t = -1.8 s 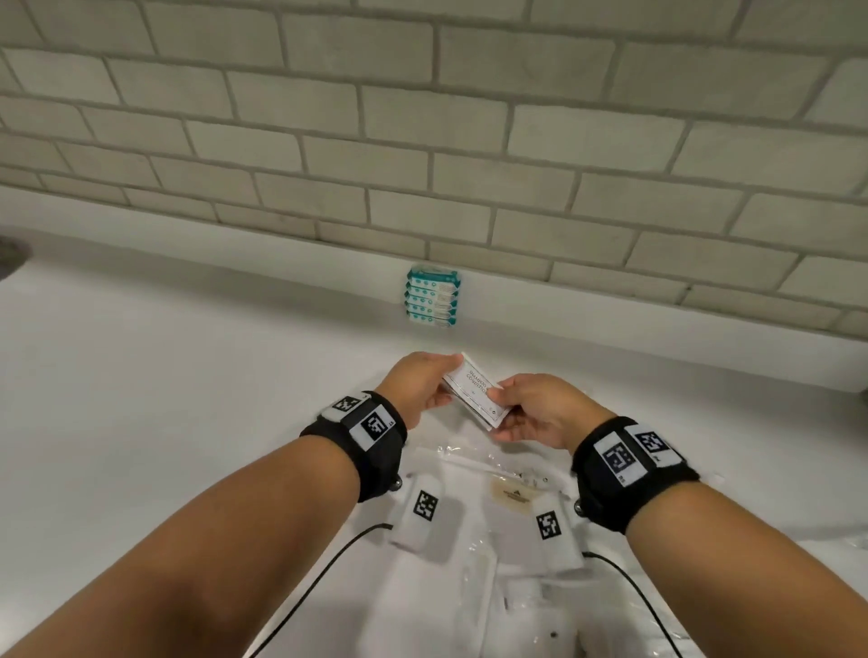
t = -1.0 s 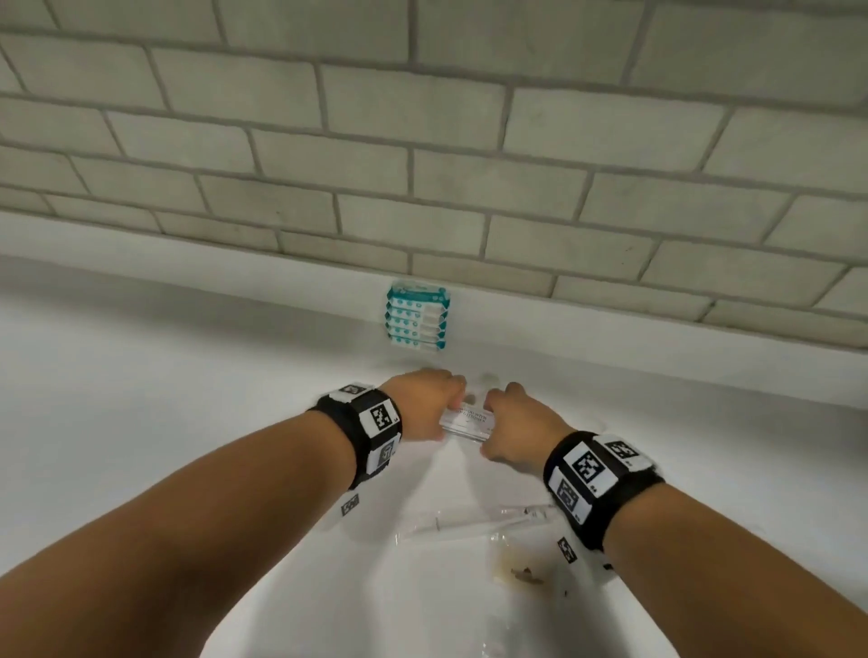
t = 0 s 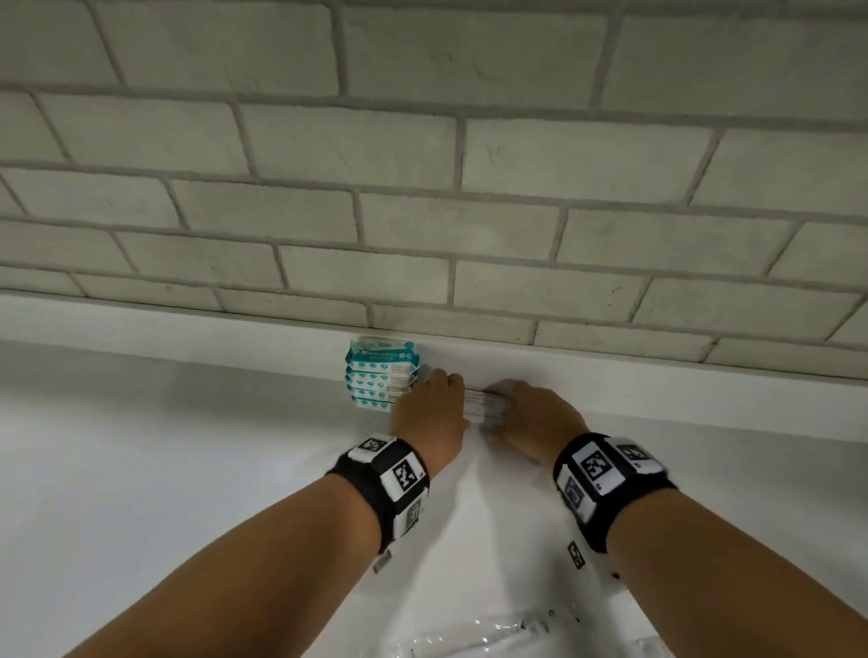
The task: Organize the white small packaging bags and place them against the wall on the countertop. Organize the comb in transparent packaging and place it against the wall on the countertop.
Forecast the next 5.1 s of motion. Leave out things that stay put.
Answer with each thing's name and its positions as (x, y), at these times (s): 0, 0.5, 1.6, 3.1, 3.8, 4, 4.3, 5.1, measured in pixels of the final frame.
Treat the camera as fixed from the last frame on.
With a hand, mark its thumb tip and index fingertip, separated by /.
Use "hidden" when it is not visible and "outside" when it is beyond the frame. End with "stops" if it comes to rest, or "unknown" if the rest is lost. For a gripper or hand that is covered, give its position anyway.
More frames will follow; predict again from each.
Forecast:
left hand: (465, 414)/(453, 379) (436, 407)/(440, 388) (436, 399)/(439, 387) (345, 361)/(338, 353) outside outside outside outside
right hand: (489, 425)/(483, 393) (500, 415)/(483, 395) (494, 406)/(474, 386) (430, 392)/(408, 346) outside outside outside outside

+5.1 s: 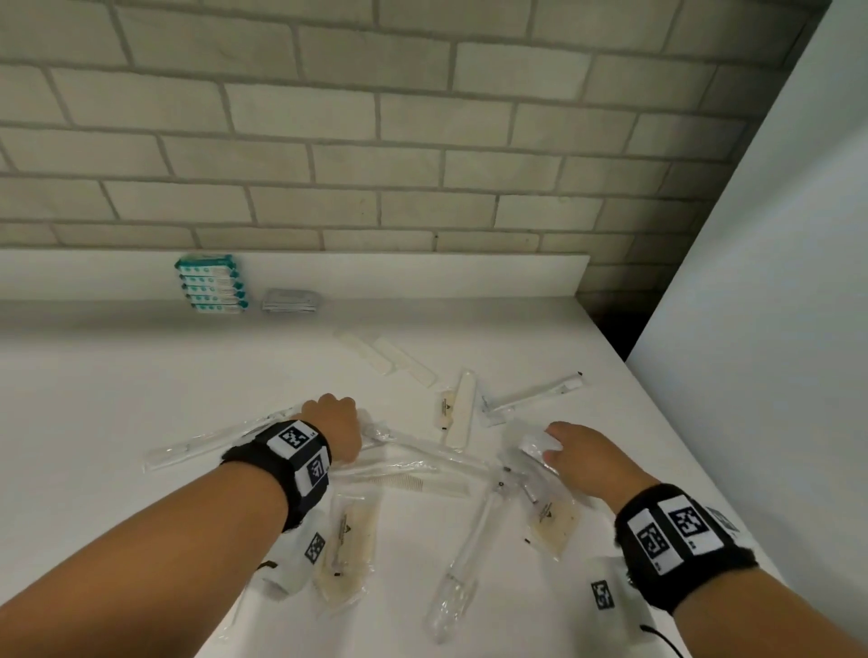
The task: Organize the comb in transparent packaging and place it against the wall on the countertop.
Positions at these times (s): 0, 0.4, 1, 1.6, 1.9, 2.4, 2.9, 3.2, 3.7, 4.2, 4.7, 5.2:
bunch of white sachets: (532, 441) (510, 460) (503, 431) (473, 398) (476, 407) (470, 362) (344, 357) (265, 369) (194, 356) (149, 350) (187, 364) (264, 347)
left hand: (347, 447)/(346, 418) (361, 439)/(350, 426) (460, 425)/(467, 401) (417, 399)/(415, 386) (402, 372)/(397, 351) (418, 360)/(408, 354) (350, 360)/(361, 348) (280, 367)/(290, 345) (196, 362)/(212, 341) (133, 340)/(174, 337) (184, 369)/(209, 357) (257, 353)/(272, 332)
right hand: (547, 451)/(543, 436) (523, 482)/(524, 448) (513, 447)/(497, 414) (481, 425)/(495, 406) (486, 431)/(495, 409) (464, 379)/(463, 373) (363, 364)/(386, 361) (318, 347)/(333, 350) (207, 378)/(229, 339) (209, 385)/(181, 363) (215, 369)/(221, 366) (278, 343)/(268, 332)

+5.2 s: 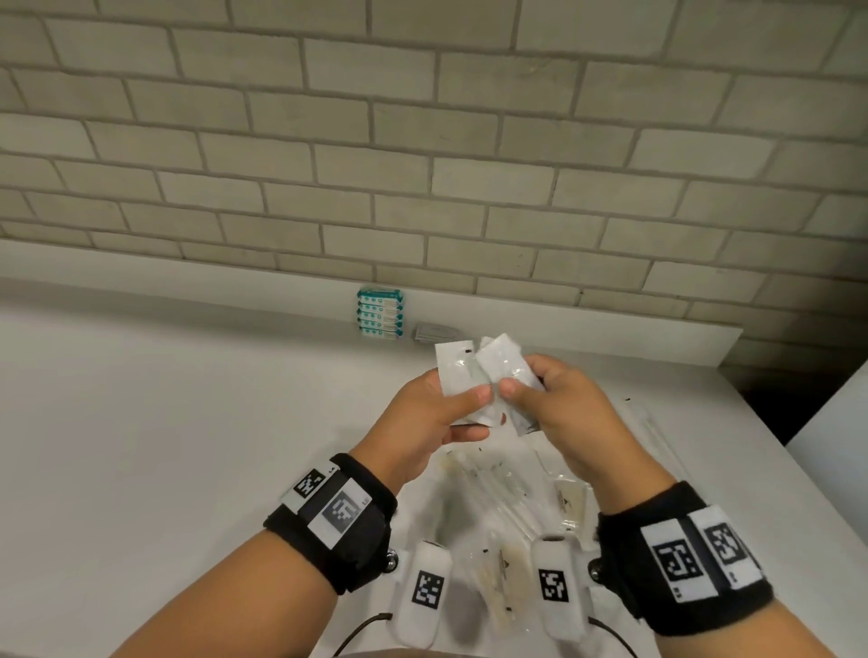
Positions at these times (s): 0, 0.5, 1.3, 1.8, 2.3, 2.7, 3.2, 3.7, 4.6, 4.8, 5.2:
bunch of white sachets: (488, 380) (572, 369) (543, 368) (508, 365) (504, 363) (489, 384) hidden hidden (389, 398) (398, 391) (432, 405)
left hand: (486, 384)/(493, 368) (476, 381)/(483, 365) (487, 393)/(486, 381) (512, 371)/(505, 358) (504, 380)/(501, 361) (504, 375)/(512, 372) (429, 496)/(396, 498) (365, 493)/(352, 501) (403, 379)/(426, 396) (424, 388)/(434, 393) (450, 387)/(467, 383)
right hand: (501, 378)/(494, 368) (564, 361)/(558, 354) (543, 372)/(542, 354) (514, 371)/(508, 359) (527, 364)/(527, 354) (494, 387)/(487, 372) (519, 612)/(472, 529) (433, 534)/(407, 516) (398, 416)/(415, 405) (404, 439)/(412, 355) (425, 451)/(396, 328)

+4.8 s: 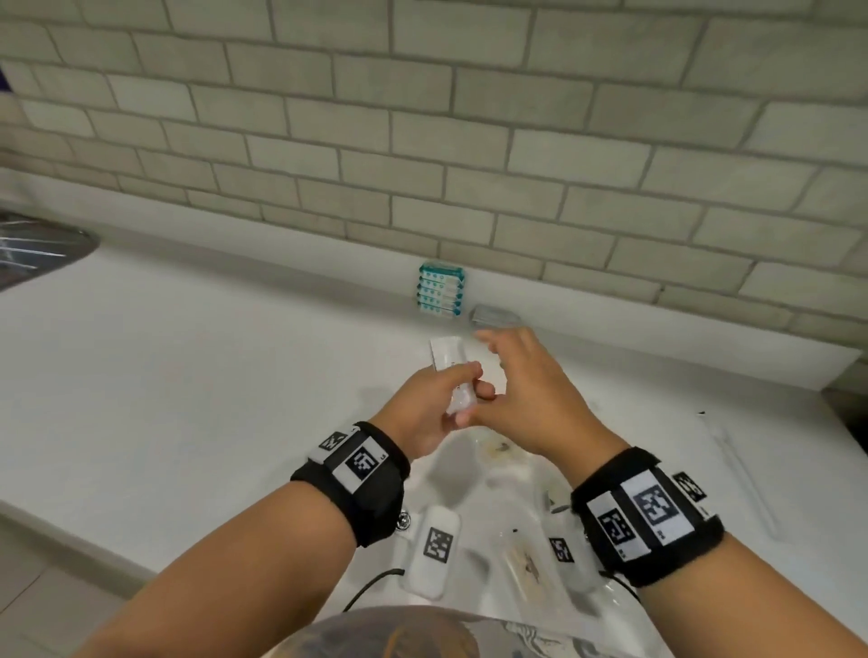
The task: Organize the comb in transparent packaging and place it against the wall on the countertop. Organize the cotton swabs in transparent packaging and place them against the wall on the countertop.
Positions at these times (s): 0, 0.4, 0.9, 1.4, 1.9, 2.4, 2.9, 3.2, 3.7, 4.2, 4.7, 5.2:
bunch of white sachets: (452, 369) (485, 388) (472, 317) (494, 363) (491, 347) stops
clear cotton swab packets: (499, 448) (499, 448) (499, 448) (499, 448) (499, 448) (499, 448) (499, 448) (499, 448) (508, 481) (519, 520) (532, 565) (606, 499)
left hand: (479, 370)/(489, 377) (506, 372)/(525, 371) (486, 286)/(509, 294) (478, 335)/(477, 326) (478, 351)/(486, 330) (481, 352)/(480, 337) (483, 344)/(471, 317) (494, 390)/(473, 386) (505, 460)/(498, 418) (531, 554)/(522, 530) (531, 584)/(518, 536) (604, 526)/(599, 508)
right hand: (453, 418)/(470, 334) (474, 433)/(459, 303) (485, 323)/(479, 338) (504, 375)/(510, 374) (490, 343)/(497, 344) (496, 359)/(495, 338) (499, 362)/(508, 336) (554, 370)/(558, 354) (557, 520)/(550, 509) (569, 520)/(535, 498) (591, 522)/(594, 504) (759, 516)/(738, 484)

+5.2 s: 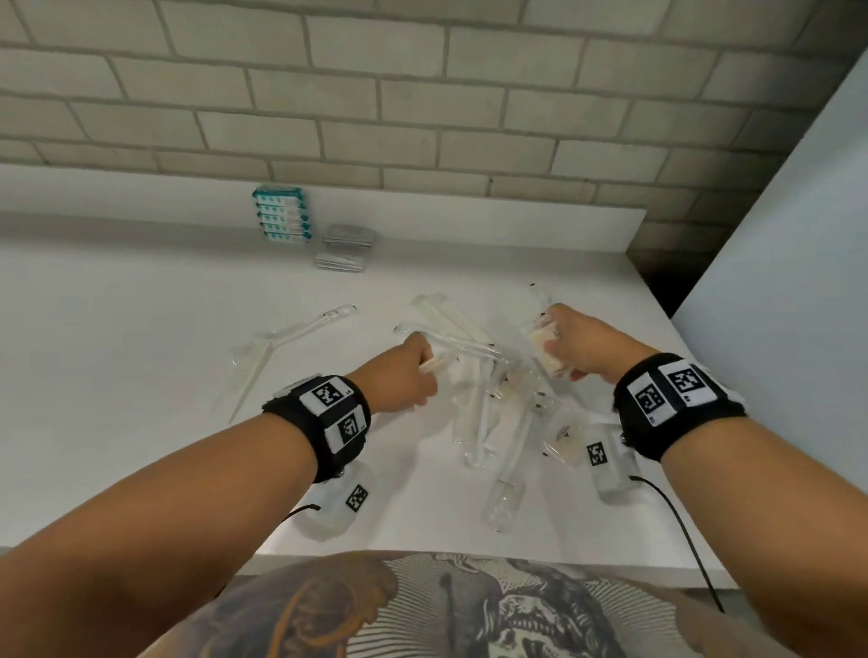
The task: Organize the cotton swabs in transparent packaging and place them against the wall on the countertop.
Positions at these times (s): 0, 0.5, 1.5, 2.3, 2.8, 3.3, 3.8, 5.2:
clear cotton swab packets: (437, 362) (519, 373) (453, 296) (268, 259) (288, 249) (288, 282) (251, 290) (238, 277)
left hand: (434, 383)/(428, 370) (517, 386)/(491, 351) (458, 294)/(466, 286) (280, 249)/(295, 232) (293, 248)/(297, 224) (304, 289)/(299, 254) (250, 289)/(255, 274) (269, 275)/(267, 268)
right hand: (551, 344)/(539, 325) (588, 455)/(553, 416) (479, 300)/(484, 304) (316, 250)/(293, 242) (316, 263)/(320, 271) (308, 277)/(314, 283) (350, 343)/(353, 352) (332, 268)/(337, 274)

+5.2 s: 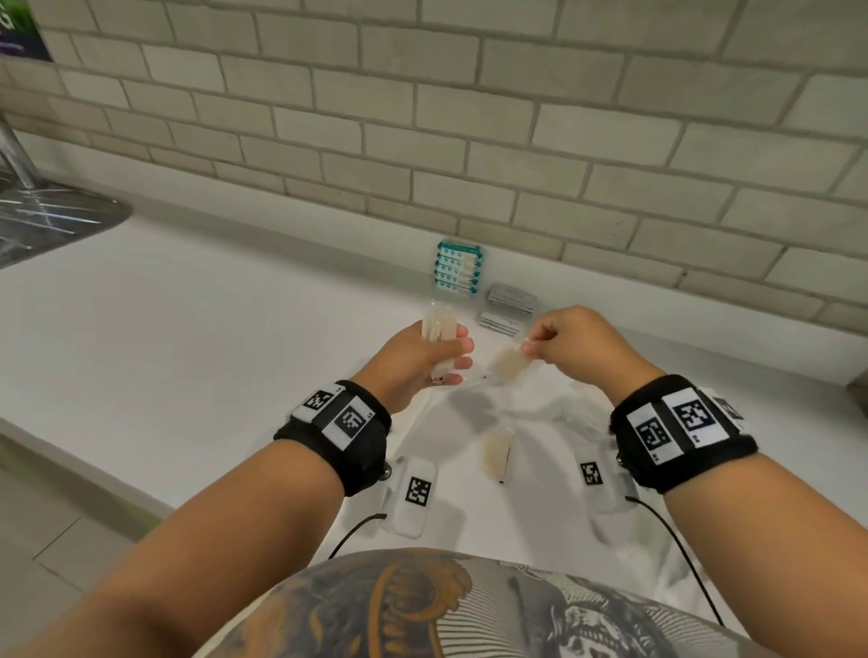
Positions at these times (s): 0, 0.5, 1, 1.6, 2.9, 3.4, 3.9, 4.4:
clear cotton swab packets: (439, 336) (440, 352) (468, 351) (459, 335) (462, 329) (467, 353) (449, 338) (451, 359)
clear cotton swab packet: (509, 364) (504, 444) stops
clear cotton swab packet: hidden hidden hidden (486, 377) (472, 429) stops
clear cotton swab packet: hidden hidden hidden hidden hidden hidden (513, 365) (502, 431)
left hand: (471, 343)/(467, 333) (451, 355)/(455, 345) (473, 338)/(487, 345) (483, 359)/(478, 342) (487, 324)/(489, 333) (474, 351)/(482, 335) (469, 348)/(461, 347) (454, 358)/(456, 354)
right hand: (525, 346)/(532, 355) (501, 393)/(505, 401) (483, 351)/(498, 365) (488, 349)/(489, 355) (458, 369)/(470, 353) (490, 359)/(496, 366) (519, 354)/(520, 357) (493, 364)/(493, 362)

